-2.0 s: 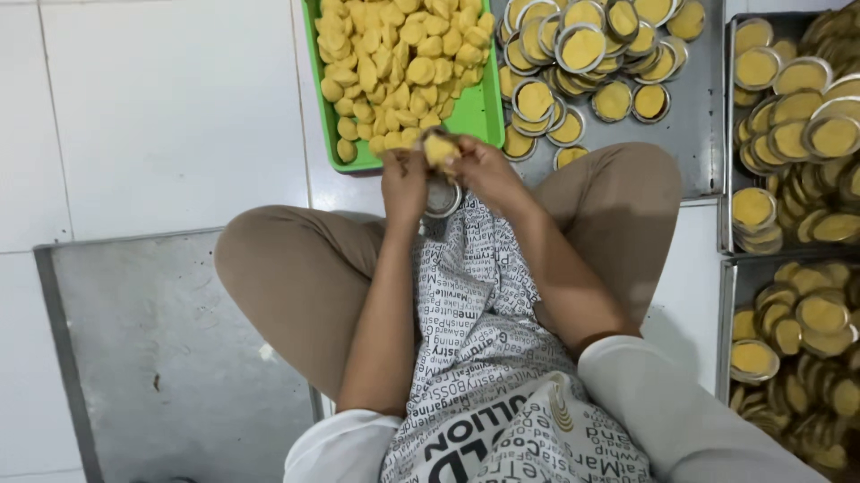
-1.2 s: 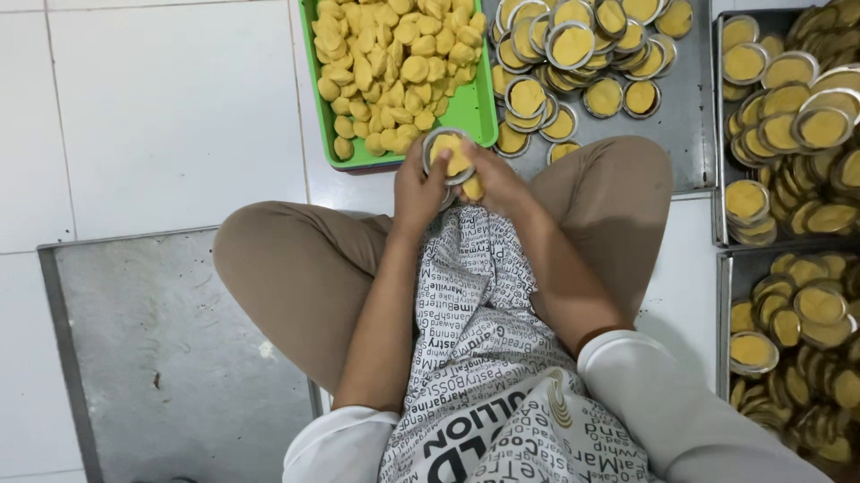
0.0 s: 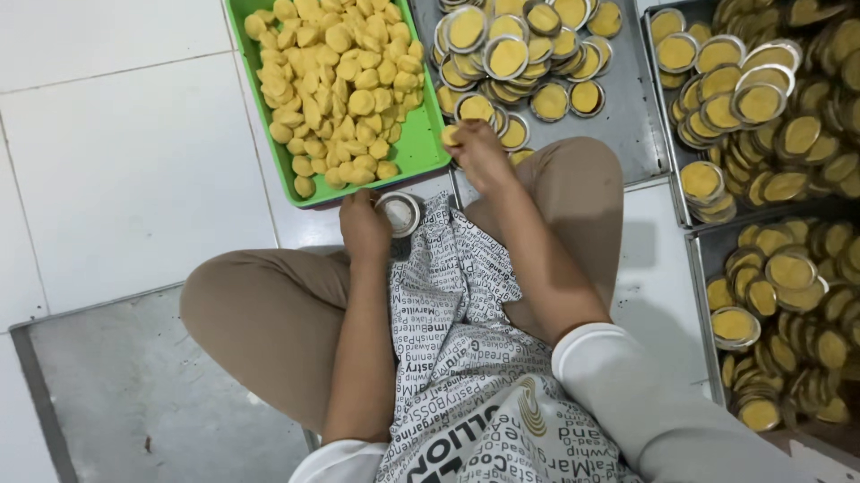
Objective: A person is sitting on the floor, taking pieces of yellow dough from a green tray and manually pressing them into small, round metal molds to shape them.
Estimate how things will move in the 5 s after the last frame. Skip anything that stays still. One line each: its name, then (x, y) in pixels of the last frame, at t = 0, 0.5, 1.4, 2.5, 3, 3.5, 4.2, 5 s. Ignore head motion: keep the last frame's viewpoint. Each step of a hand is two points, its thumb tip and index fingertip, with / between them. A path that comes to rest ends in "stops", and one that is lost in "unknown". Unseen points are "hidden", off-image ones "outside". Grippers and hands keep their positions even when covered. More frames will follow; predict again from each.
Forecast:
round metal mold: (398, 213) (392, 185) (407, 179) (457, 93) (457, 93) (457, 93) (457, 93) hidden
round metal mold: hidden hidden hidden (400, 216) (407, 212) (378, 173) (401, 181) (461, 88)
yellow dough piece: (450, 136) (393, 184) (407, 179) (457, 93) (457, 93) (457, 93) (457, 93) hidden
yellow dough piece: hidden hidden hidden hidden (435, 146) (379, 174) (399, 184) hidden
left hand: (376, 207)/(374, 199) (380, 181)/(374, 186) (416, 176)/(388, 152) (371, 212)/(376, 200) (382, 206)/(377, 202) (370, 175)/(365, 179) (380, 174)/(381, 163) (373, 198)/(382, 183)
right hand: (451, 132)/(461, 122) (396, 192)/(401, 168) (413, 156)/(404, 175) (371, 171)/(373, 137) (439, 136)/(435, 133) (382, 193)/(386, 185) (396, 168)/(392, 172) (442, 85)/(445, 82)

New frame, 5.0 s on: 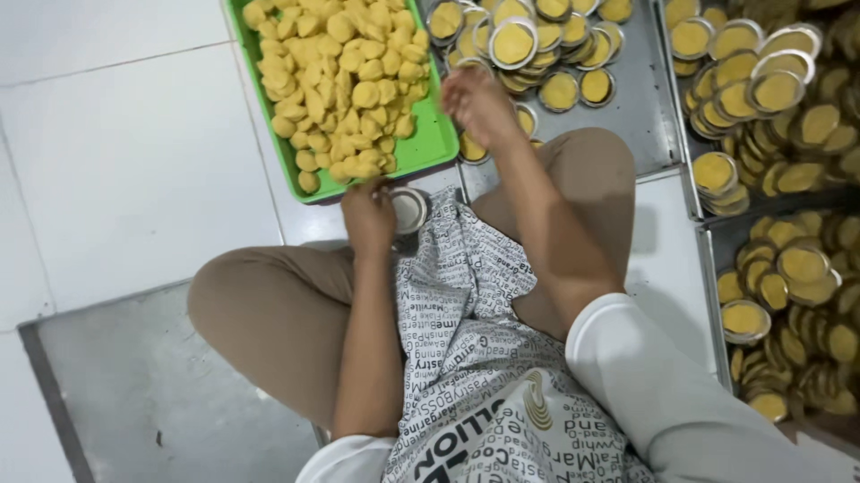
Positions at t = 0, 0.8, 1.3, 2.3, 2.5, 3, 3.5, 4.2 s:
round metal mold: (404, 211) (404, 206) (404, 196) (405, 187) (411, 181) (480, 71) (505, 39) (505, 39)
round metal mold: hidden hidden hidden hidden hidden (407, 199) (406, 198) (384, 186)
yellow dough piece: hidden (409, 180) (413, 183) (408, 186) (410, 180) (480, 69) (505, 39) (505, 39)
left hand: (380, 193)/(388, 178) (383, 197)/(379, 195) (390, 190)/(383, 189) (395, 171)/(398, 158) (430, 178)/(393, 143) (383, 186)/(383, 173) (383, 198)/(382, 192) (371, 177)/(368, 183)
right hand: (451, 76)/(454, 73) (406, 172)/(413, 166) (412, 179)/(419, 171) (419, 165)/(406, 180) (430, 165)/(419, 175) (489, 73)/(482, 76) (377, 110)/(383, 72) (392, 124)/(389, 113)

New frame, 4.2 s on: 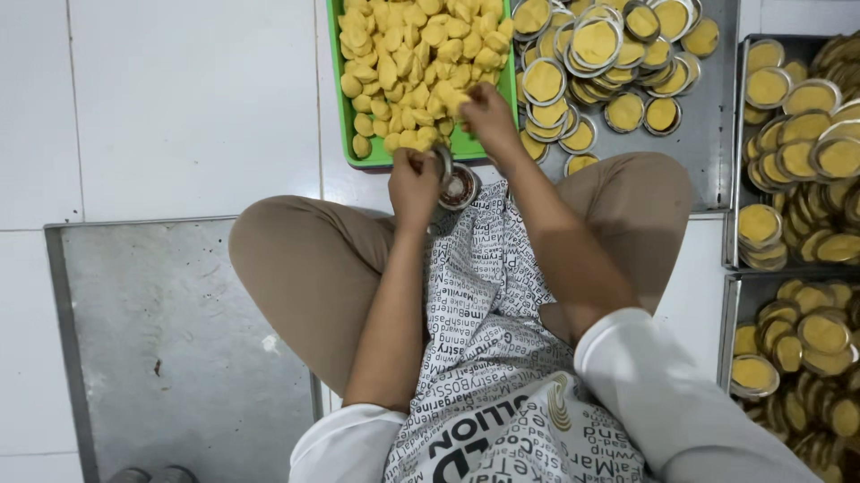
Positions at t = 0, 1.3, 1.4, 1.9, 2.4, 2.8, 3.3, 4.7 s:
round metal mold: (439, 168) (464, 165) (467, 170) (616, 47) stops
round metal mold: (458, 186) hidden hidden (456, 184) (455, 179) (458, 171) (470, 162) (558, 112)
yellow dough piece: (457, 103) (462, 164) (466, 170) (616, 47) stops
yellow dough piece: hidden (483, 196) (493, 198) (574, 105) (502, 134) (475, 161) (471, 163) (558, 112)
left hand: (429, 156)/(424, 161) (476, 171)/(437, 121) (475, 169)/(462, 135) (431, 178)/(435, 164) (434, 171)/(430, 165) (438, 162)/(431, 164) (456, 144)/(459, 142) (432, 154)/(420, 164)
right hand: (461, 108)/(459, 96) (486, 140)/(470, 167) (482, 148)/(471, 171) (588, 72)/(582, 80) (494, 142)/(513, 120) (474, 162)/(485, 150) (467, 157)/(465, 155) (500, 130)/(503, 133)

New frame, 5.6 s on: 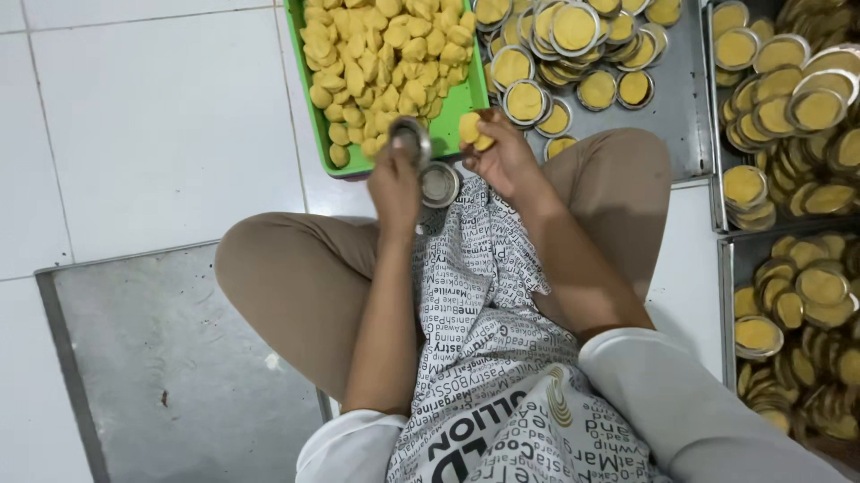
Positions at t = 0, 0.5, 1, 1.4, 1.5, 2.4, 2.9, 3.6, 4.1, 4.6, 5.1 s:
round metal mold: (408, 142) (452, 168) (454, 166) (466, 190) (468, 197) (547, 71) (547, 71) (547, 71) hidden hidden hidden
round metal mold: (437, 185) hidden hidden hidden hidden (431, 181) (439, 163) (448, 160) (572, 23) hidden hidden
yellow dough piece: (469, 127) (452, 169) (454, 165) (467, 191) (469, 198) (547, 71) (547, 71) (547, 71) hidden hidden hidden
yellow dough piece: (484, 141) (465, 195) (459, 199) (454, 183) (453, 181) (443, 151) (443, 155) (448, 159) (572, 23) hidden hidden
left hand: (405, 144)/(411, 145) (435, 146)/(435, 137) (442, 158)/(428, 133) (453, 168)/(465, 156) (459, 177)/(472, 167) (411, 173)/(405, 170) (446, 146)/(441, 146) (452, 153)/(434, 131) (449, 148)/(451, 128) (412, 144)/(408, 130) (409, 140)/(406, 128)
right hand: (479, 127)/(478, 117) (447, 156)/(443, 160) (454, 164)/(452, 160) (465, 160)/(455, 185) (462, 167)/(456, 192) (442, 158)/(444, 135) (436, 163)/(438, 151) (485, 140)/(458, 163) (556, 48)/(547, 49) (518, 79)/(520, 34) (501, 98)/(518, 67)

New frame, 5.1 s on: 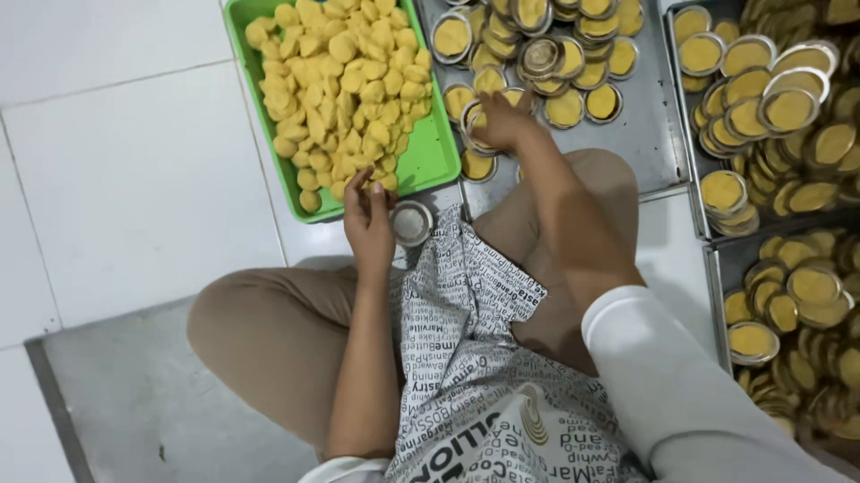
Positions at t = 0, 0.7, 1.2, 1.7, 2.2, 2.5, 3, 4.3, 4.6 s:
round metal mold: (410, 223) (407, 215) (408, 214) (389, 181) (403, 195) (399, 196) (428, 210) (509, 85) (509, 85)
yellow dough piece: hidden hidden (369, 146) (393, 170) (403, 190) (403, 194) (430, 209) (509, 85) (509, 85)
yellow dough piece: hidden hidden hidden (425, 185) (429, 220) (436, 215) (464, 215) (415, 199) (409, 205)
left hand: (372, 184)/(370, 169) (386, 213)/(387, 203) (390, 205)/(384, 206) (376, 186)/(378, 188) (385, 182)/(394, 176) (384, 184)/(385, 173) (409, 191)/(419, 185) (394, 205)/(385, 202) (396, 211)/(379, 204)
right hand: (467, 124)/(483, 90) (348, 168)/(354, 115) (370, 166)/(368, 153) (411, 175)/(407, 167) (398, 190)/(401, 198) (414, 179)/(405, 193) (423, 188)/(430, 198) (412, 203)/(420, 192) (411, 204)/(418, 197)

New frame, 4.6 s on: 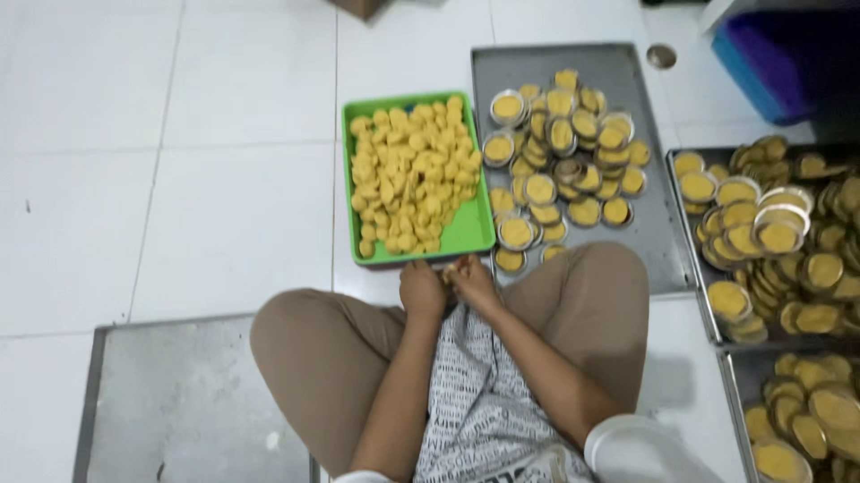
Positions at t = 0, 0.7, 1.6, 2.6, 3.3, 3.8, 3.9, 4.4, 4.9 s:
round metal mold: (442, 275) (440, 256) (460, 260) hidden hidden hidden hidden hidden hidden
round metal mold: hidden (450, 291) hidden (448, 279) (445, 252) (461, 264) (463, 258) (517, 201) (538, 198)
round metal mold: hidden hidden hidden hidden hidden hidden hidden (446, 275) (420, 273)
yellow dough piece: (447, 274) (442, 258) (458, 260) hidden hidden hidden hidden hidden hidden
yellow dough piece: hidden (467, 260) hidden (467, 247) (449, 254) (462, 267) (460, 256) (517, 200) (538, 198)
left hand: (436, 276)/(423, 268) (441, 259)/(426, 259) (465, 258)/(452, 238) (434, 268)/(427, 268) (438, 245)/(430, 243) (451, 251)/(457, 248) (475, 255)/(455, 229) (433, 265)/(433, 258) (418, 267)/(415, 265)
right hand: (450, 272)/(456, 268) (446, 266)/(454, 250) (471, 246)/(462, 260) (461, 257)/(463, 238) (450, 250)/(463, 242) (456, 247)/(453, 249) (462, 244)/(457, 252) (519, 204)/(520, 214) (429, 234)/(439, 230)

